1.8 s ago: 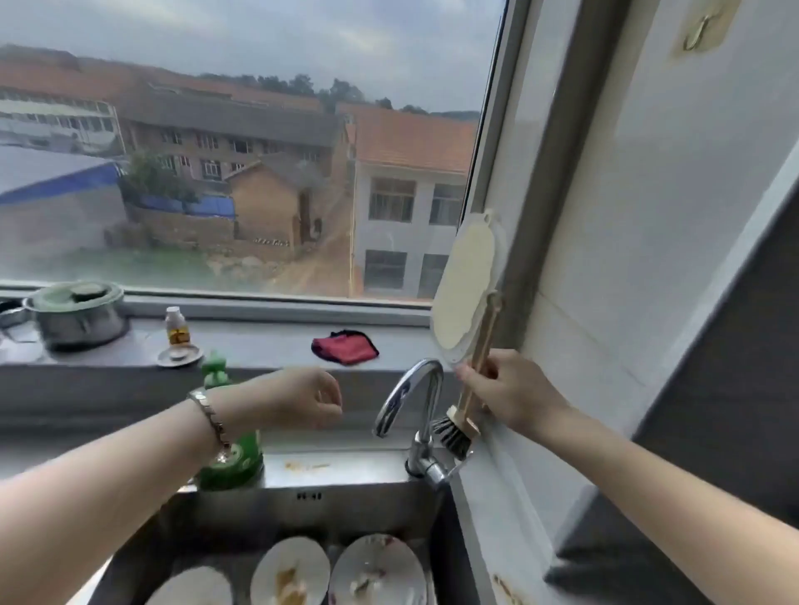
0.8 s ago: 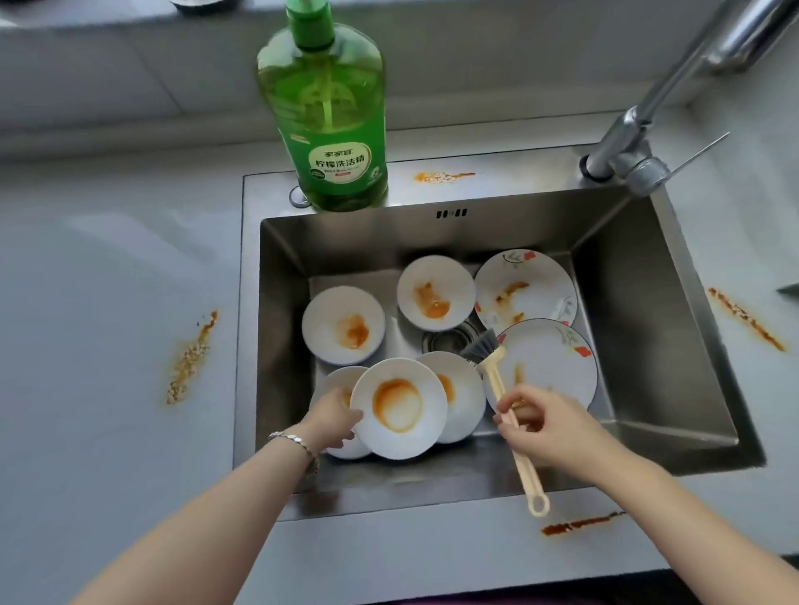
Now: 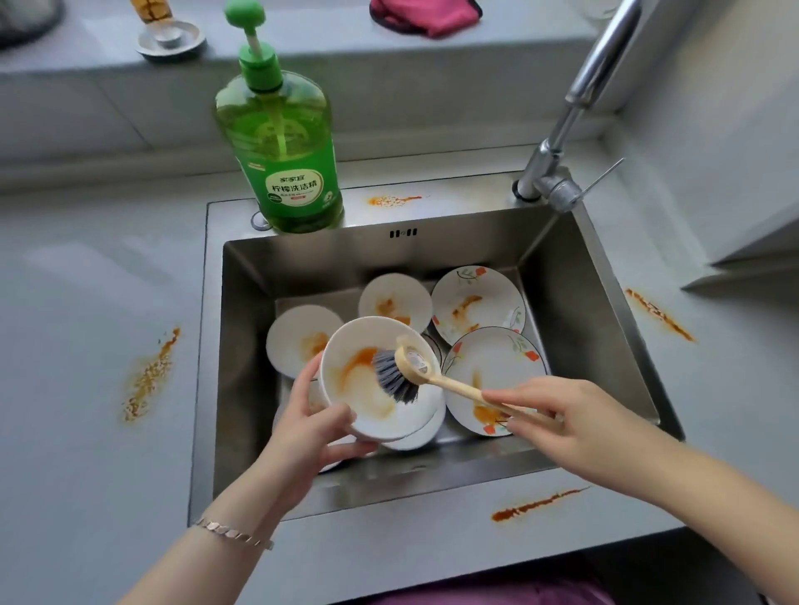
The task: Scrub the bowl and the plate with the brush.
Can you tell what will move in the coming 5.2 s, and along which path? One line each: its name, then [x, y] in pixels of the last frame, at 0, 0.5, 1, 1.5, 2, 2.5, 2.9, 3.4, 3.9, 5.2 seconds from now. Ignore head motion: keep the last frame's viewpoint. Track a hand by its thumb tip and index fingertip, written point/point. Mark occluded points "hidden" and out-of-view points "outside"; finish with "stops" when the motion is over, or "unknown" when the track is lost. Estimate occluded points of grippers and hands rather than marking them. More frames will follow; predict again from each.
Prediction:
beige long-handled dish brush: [459, 388] [530, 362] [537, 387] [543, 334] [526, 321] [544, 391] [541, 396] [582, 311] [544, 268] [541, 377]
white bowl with branch pattern: [378, 378] [490, 371] [497, 350] [465, 309] [498, 328] [484, 329] [482, 338] [479, 380] [499, 323] [478, 363]
left hand: [358, 418]/[342, 354] [474, 414]/[438, 342] [485, 397]/[452, 311] [452, 355]/[413, 275] [480, 364]/[442, 287] [478, 363]/[452, 273] [470, 364]/[449, 284] [441, 376]/[433, 334] [529, 367]/[443, 314] [449, 355]/[444, 284]
right hand: [497, 419]/[467, 393] [574, 385]/[540, 368] [577, 407]/[543, 397] [576, 354]/[550, 344] [566, 344]/[529, 330] [577, 405]/[562, 405] [581, 404]/[551, 403] [592, 351]/[580, 306] [536, 362]/[536, 315] [569, 381]/[528, 377]

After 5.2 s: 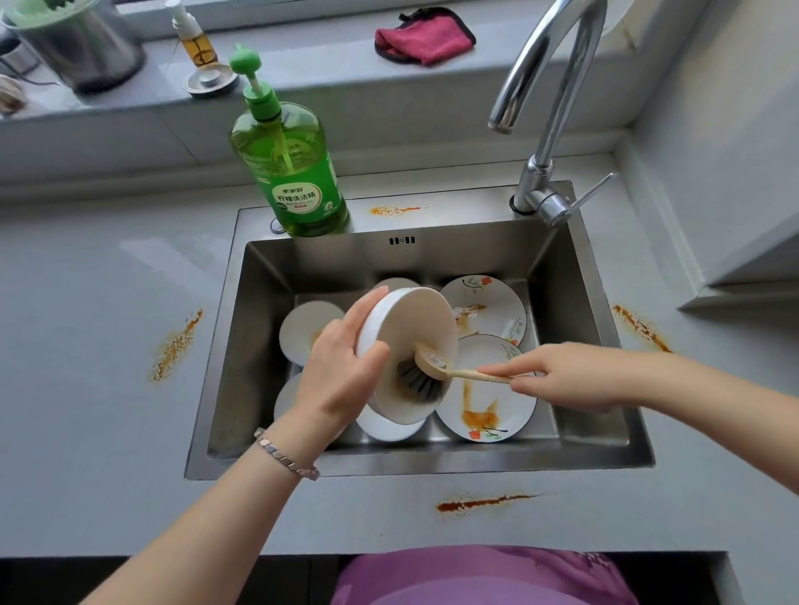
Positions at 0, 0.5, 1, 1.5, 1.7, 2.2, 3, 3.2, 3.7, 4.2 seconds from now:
beige long-handled dish brush: [469, 374] [450, 379] [439, 404] [481, 354] [478, 349] [443, 331] [444, 332] [418, 345] [438, 350] [524, 405]
white bowl with branch pattern: [406, 354] [414, 340] [405, 353] [423, 356] [440, 382] [429, 362] [413, 345] [418, 346] [421, 371] [434, 388]
left hand: [377, 344]/[387, 283] [382, 323]/[386, 277] [373, 329]/[381, 295] [380, 329]/[393, 324] [395, 345]/[410, 338] [381, 330]/[410, 344] [371, 320]/[380, 306] [386, 331]/[393, 303] [376, 347]/[389, 337] [379, 373]/[392, 373]
right hand: [495, 380]/[457, 373] [473, 394]/[429, 372] [449, 404]/[420, 397] [499, 355]/[452, 338] [496, 343]/[448, 334] [459, 334]/[419, 313] [460, 338]/[432, 320] [426, 349]/[399, 335] [444, 352]/[415, 345] [478, 363]/[469, 337]

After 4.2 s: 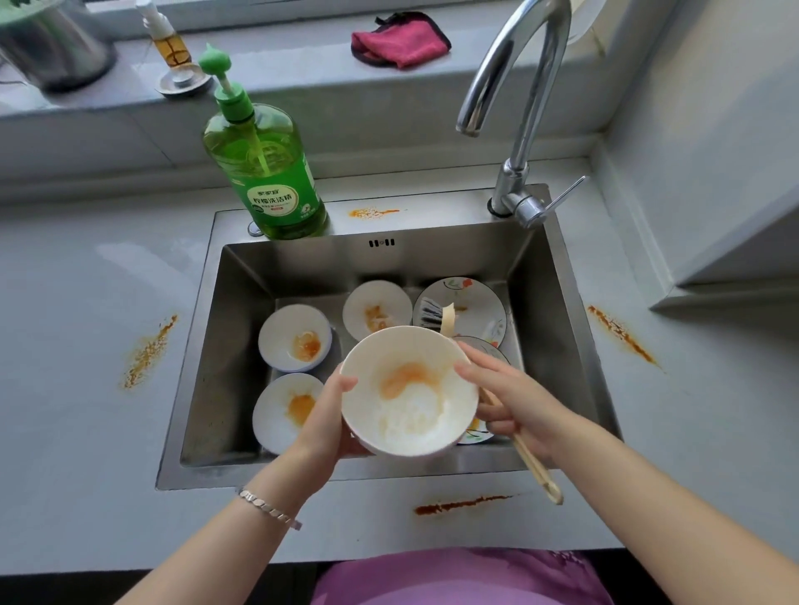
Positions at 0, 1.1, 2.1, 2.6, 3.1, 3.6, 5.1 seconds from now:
beige long-handled dish brush: [497, 405] [419, 358] [434, 328] [414, 326] [397, 366] [444, 344] [446, 342]
white bowl with branch pattern: [408, 390] [370, 401] [367, 376] [368, 377] [356, 367] [360, 368] [376, 363]
left hand: [353, 376]/[366, 376] [377, 390]/[380, 385] [363, 357]/[372, 355] [350, 337]/[370, 349] [347, 328]/[365, 338] [342, 343]/[359, 358] [397, 356]/[388, 352]
right hand: [451, 364]/[443, 339] [438, 365]/[408, 352] [438, 330]/[412, 314] [417, 326]/[392, 310] [403, 374]/[368, 355] [447, 351]/[432, 335] [445, 354]/[424, 331]

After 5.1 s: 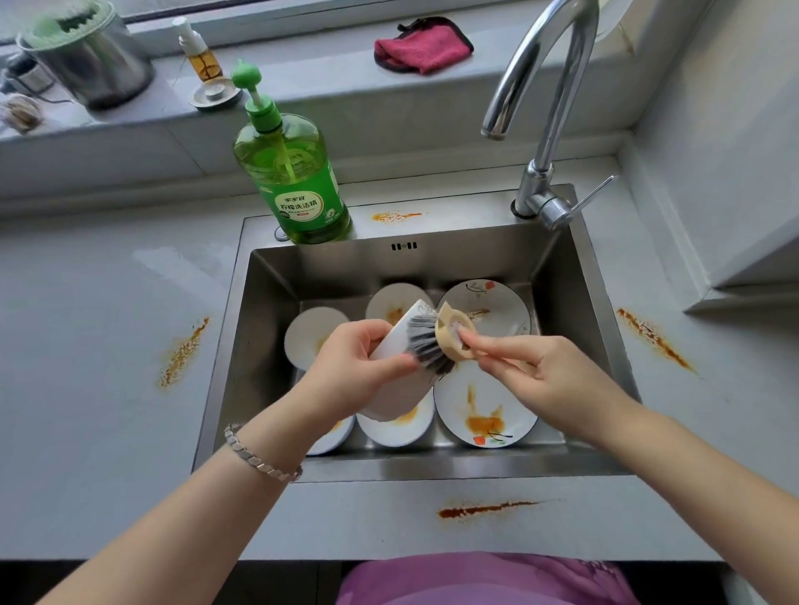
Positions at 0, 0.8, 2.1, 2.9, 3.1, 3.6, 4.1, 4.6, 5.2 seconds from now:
beige long-handled dish brush: [472, 346] [477, 341] [473, 318] [462, 328] [440, 349] [465, 338] [461, 340] [465, 332] [439, 358]
white bowl with branch pattern: [402, 365] [408, 369] [397, 345] [376, 269] [368, 271] [401, 334] [396, 339] [397, 348] [378, 364]
left hand: [422, 358]/[413, 354] [426, 382]/[412, 366] [386, 352]/[386, 332] [381, 267]/[372, 258] [367, 268]/[360, 262] [392, 322]/[392, 313] [389, 324]/[387, 314] [383, 330]/[384, 322] [370, 351]/[371, 338]
right hand: [471, 357]/[451, 334] [474, 356]/[456, 331] [475, 316]/[453, 299] [456, 321]/[448, 296] [437, 349]/[430, 320] [462, 346]/[452, 309] [461, 349]/[446, 317] [464, 337]/[451, 309] [441, 369]/[424, 341]

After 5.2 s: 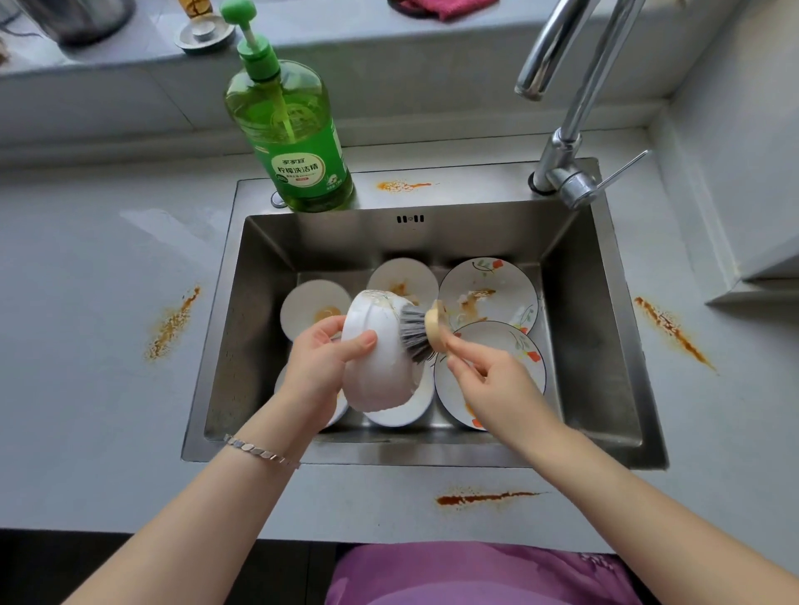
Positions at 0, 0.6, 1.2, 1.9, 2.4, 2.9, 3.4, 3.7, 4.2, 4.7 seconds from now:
beige long-handled dish brush: [447, 344] [430, 346] [432, 350] [557, 340] [524, 328] [481, 327] [496, 339] [441, 329] [445, 343] [437, 369]
white bowl with branch pattern: [382, 351] [310, 353] [307, 356] [388, 370] [384, 402] stops
white bowl with blue rim: [406, 409] [406, 409] [400, 389] [498, 368] [457, 358] [386, 323] [377, 308] [367, 325] [385, 330] [364, 333]
left hand: [373, 335]/[374, 321] [318, 352]/[318, 342] [313, 363]/[315, 352] [392, 405]/[387, 406] [404, 348]/[407, 349] [363, 314]/[359, 282] [374, 307]/[370, 254] [332, 323]/[329, 290] [358, 344]/[345, 295] [330, 334]/[319, 298]
right hand: [449, 357]/[431, 326] [414, 361]/[417, 349] [430, 365]/[423, 363] [535, 359]/[535, 354] [501, 353]/[503, 347] [456, 324]/[459, 338] [482, 342]/[482, 364] [444, 335]/[421, 307] [448, 342]/[413, 331] [448, 377]/[403, 342]

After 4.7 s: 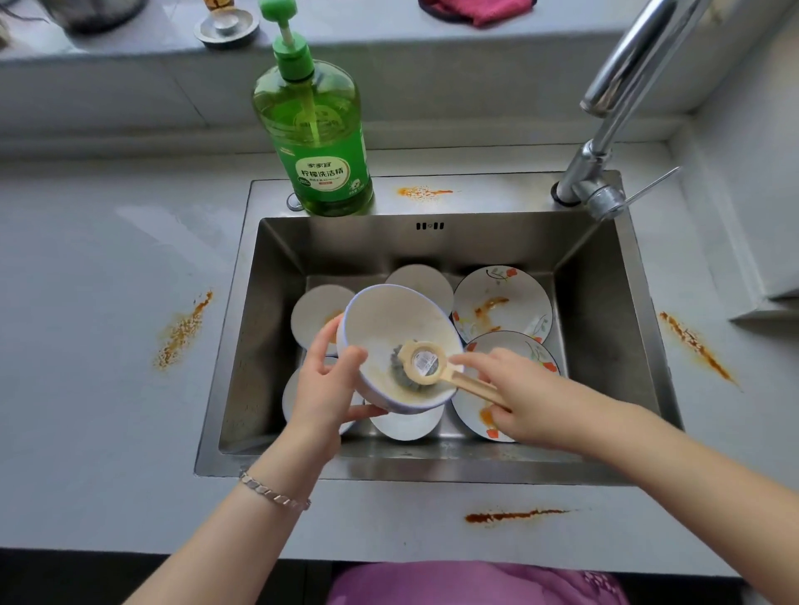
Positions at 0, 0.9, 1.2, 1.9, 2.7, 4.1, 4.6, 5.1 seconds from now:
beige long-handled dish brush: [472, 385] [466, 372] [462, 371] [438, 398] [485, 415] [434, 381] [454, 362] [460, 412]
white bowl with blue rim: [399, 348] [414, 362] [410, 358] [411, 358] [397, 386] [427, 317] [440, 339] [410, 345]
left hand: [363, 348]/[353, 311] [379, 361]/[369, 320] [376, 358]/[368, 317] [378, 354]/[369, 314] [364, 365]/[377, 321] [382, 317]/[376, 293] [402, 346]/[384, 311] [357, 324]/[360, 299]
right hand: [483, 394]/[436, 356] [489, 386]/[457, 372] [482, 388]/[448, 369] [463, 409]/[431, 389] [511, 414]/[481, 415] [444, 384]/[419, 357] [453, 352]/[431, 322] [479, 411]/[445, 396]

